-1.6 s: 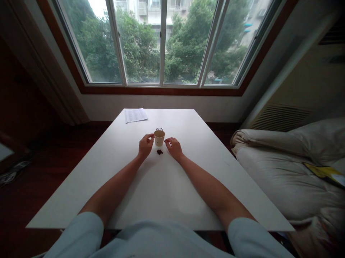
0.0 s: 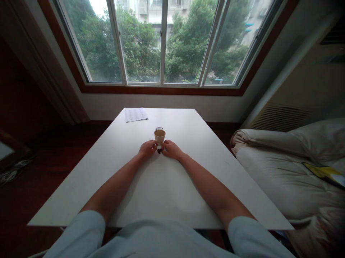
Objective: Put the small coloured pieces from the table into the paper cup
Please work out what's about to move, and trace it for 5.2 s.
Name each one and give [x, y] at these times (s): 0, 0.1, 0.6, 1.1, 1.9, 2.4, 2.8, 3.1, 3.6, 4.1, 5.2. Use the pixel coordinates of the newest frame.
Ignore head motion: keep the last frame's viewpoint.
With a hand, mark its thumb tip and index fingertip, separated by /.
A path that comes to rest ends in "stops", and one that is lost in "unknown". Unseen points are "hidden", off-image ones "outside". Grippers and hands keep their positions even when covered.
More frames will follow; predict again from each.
small dark red piece: hidden [162, 148] [163, 147] [163, 143] [165, 139] hidden hidden hidden hidden hidden hidden
small dark red piece: hidden hidden hidden [157, 148] [156, 146] [156, 146] [156, 144] [155, 142] [155, 138] hidden hidden
left hand: [156, 147]/[158, 146] [157, 148]/[158, 148] [157, 149]/[159, 149] [157, 149]/[159, 150] [156, 147]/[157, 147] [157, 146]/[158, 146] [156, 144]/[157, 144] [154, 144]/[156, 143] [153, 141]/[156, 140] [156, 142]/[159, 134] [157, 142]/[158, 134]
right hand: [164, 152]/[162, 150] [164, 151]/[163, 150] [165, 148]/[165, 148] [166, 146]/[165, 146] [168, 141]/[164, 140] [162, 142]/[161, 133] [161, 143]/[160, 134] [162, 142]/[161, 134] [168, 139]/[167, 134] [169, 138]/[167, 136] [167, 148]/[164, 147]

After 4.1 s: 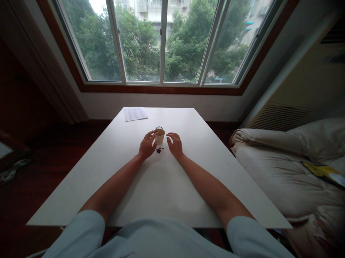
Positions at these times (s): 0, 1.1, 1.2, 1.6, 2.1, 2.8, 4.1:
small dark red piece: [163, 148] [163, 148] [163, 148] [163, 146] [165, 141] hidden hidden
left hand: [156, 141]/[158, 133] [156, 141]/[158, 134] [154, 140]/[156, 135] [154, 144]/[157, 144] [156, 146]/[158, 147] stops
right hand: [169, 138]/[166, 135] [166, 147]/[164, 146] [165, 148]/[163, 147] [165, 147]/[164, 147] [167, 141]/[166, 140] [166, 136]/[164, 131] [174, 136]/[172, 136]

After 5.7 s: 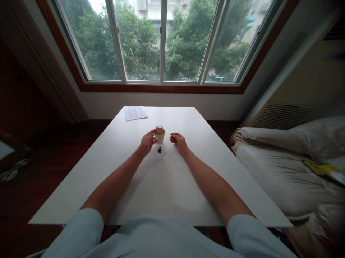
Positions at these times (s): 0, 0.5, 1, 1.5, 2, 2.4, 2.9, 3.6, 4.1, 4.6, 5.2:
small dark red piece: hidden hidden [161, 148] [161, 147] [162, 144] [163, 139] hidden hidden hidden hidden hidden
small dark red piece: hidden hidden hidden hidden [157, 147] [157, 147] [157, 146] [156, 146] [155, 141] stops
small dark red piece: hidden hidden hidden hidden hidden hidden hidden hidden hidden [161, 147] [164, 139]
left hand: [156, 134]/[157, 131] [153, 134]/[155, 131] [156, 142]/[157, 142] [160, 152]/[160, 147] [159, 149]/[160, 147] [156, 148]/[158, 147] [156, 148]/[158, 148] [155, 146]/[157, 145] [155, 142]/[156, 140] stops
right hand: [173, 136]/[172, 135] [167, 141]/[166, 141] [163, 148]/[160, 148] [164, 148]/[161, 147] [164, 145]/[163, 145] [165, 140]/[165, 138] [167, 135]/[164, 130] [164, 147]/[163, 147] [166, 147]/[164, 146] [164, 148]/[161, 147] [164, 141]/[165, 140]

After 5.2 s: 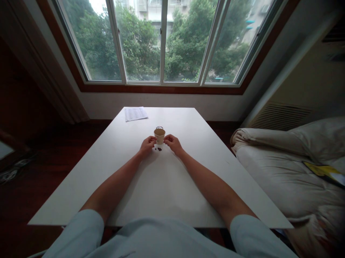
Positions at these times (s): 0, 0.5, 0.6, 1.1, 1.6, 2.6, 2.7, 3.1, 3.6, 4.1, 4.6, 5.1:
small dark red piece: hidden hidden hidden hidden hidden hidden [162, 152] [162, 152] [162, 152] [162, 145] [160, 139] [158, 137]
left hand: [156, 142]/[157, 140] [156, 142]/[157, 140] [156, 142]/[157, 140] [156, 141]/[157, 139] [156, 139]/[156, 137] [155, 135]/[156, 131] [155, 135]/[156, 131] [162, 149]/[162, 149] [160, 154]/[162, 154] [161, 148]/[162, 148] [162, 141]/[160, 140] [159, 137]/[157, 136]
right hand: [164, 141]/[165, 140] [167, 137]/[165, 133] [167, 136]/[165, 132] [171, 134]/[169, 133] [170, 138]/[168, 137] stops

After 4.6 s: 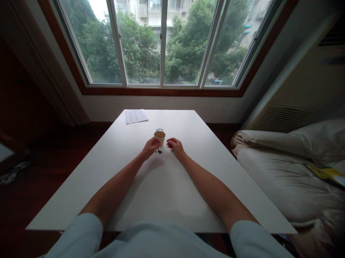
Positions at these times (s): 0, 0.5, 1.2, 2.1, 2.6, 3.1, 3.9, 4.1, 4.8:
small dark red piece: [156, 151] [156, 151] [156, 151] [156, 152] [155, 151] [155, 138] hidden hidden hidden
left hand: [162, 144]/[160, 143] [159, 140]/[157, 139] [155, 138]/[157, 135] [154, 152]/[156, 152] [154, 150]/[156, 151] [156, 139]/[155, 138] [157, 136]/[157, 134] [155, 136]/[156, 133] [155, 147]/[158, 146]
right hand: [169, 142]/[168, 142] [169, 142]/[168, 142] [166, 145]/[165, 145] [162, 152]/[162, 152] [162, 153]/[162, 151] [162, 150]/[162, 150] [163, 148]/[161, 148] [164, 147]/[162, 147] [168, 138]/[164, 136]

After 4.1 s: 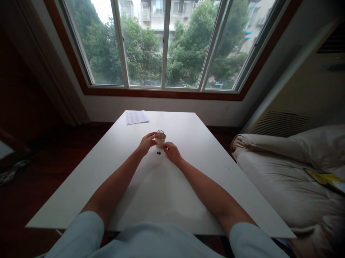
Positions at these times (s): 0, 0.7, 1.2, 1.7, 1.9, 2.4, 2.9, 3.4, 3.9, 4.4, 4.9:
small dark red piece: hidden [158, 152] [158, 152] [158, 152] [158, 152] [157, 151] [156, 150] [156, 149] [157, 148] [157, 147] [157, 140]
left hand: [156, 137]/[157, 134] [156, 147]/[159, 147] [158, 153]/[161, 152] [158, 153]/[160, 151] [157, 152]/[159, 150] [157, 152]/[157, 152] [154, 150]/[156, 149] [154, 150]/[156, 149] [155, 149]/[157, 149] [155, 148]/[157, 147] [157, 141]/[156, 141]
right hand: [164, 148]/[162, 148] [169, 139]/[165, 137] [168, 140]/[165, 137] [165, 149]/[163, 149] [163, 151]/[162, 152] [162, 152]/[161, 151] [161, 152]/[160, 151] [163, 147]/[163, 147] [167, 138]/[166, 135] [168, 138]/[166, 136] [166, 146]/[164, 145]

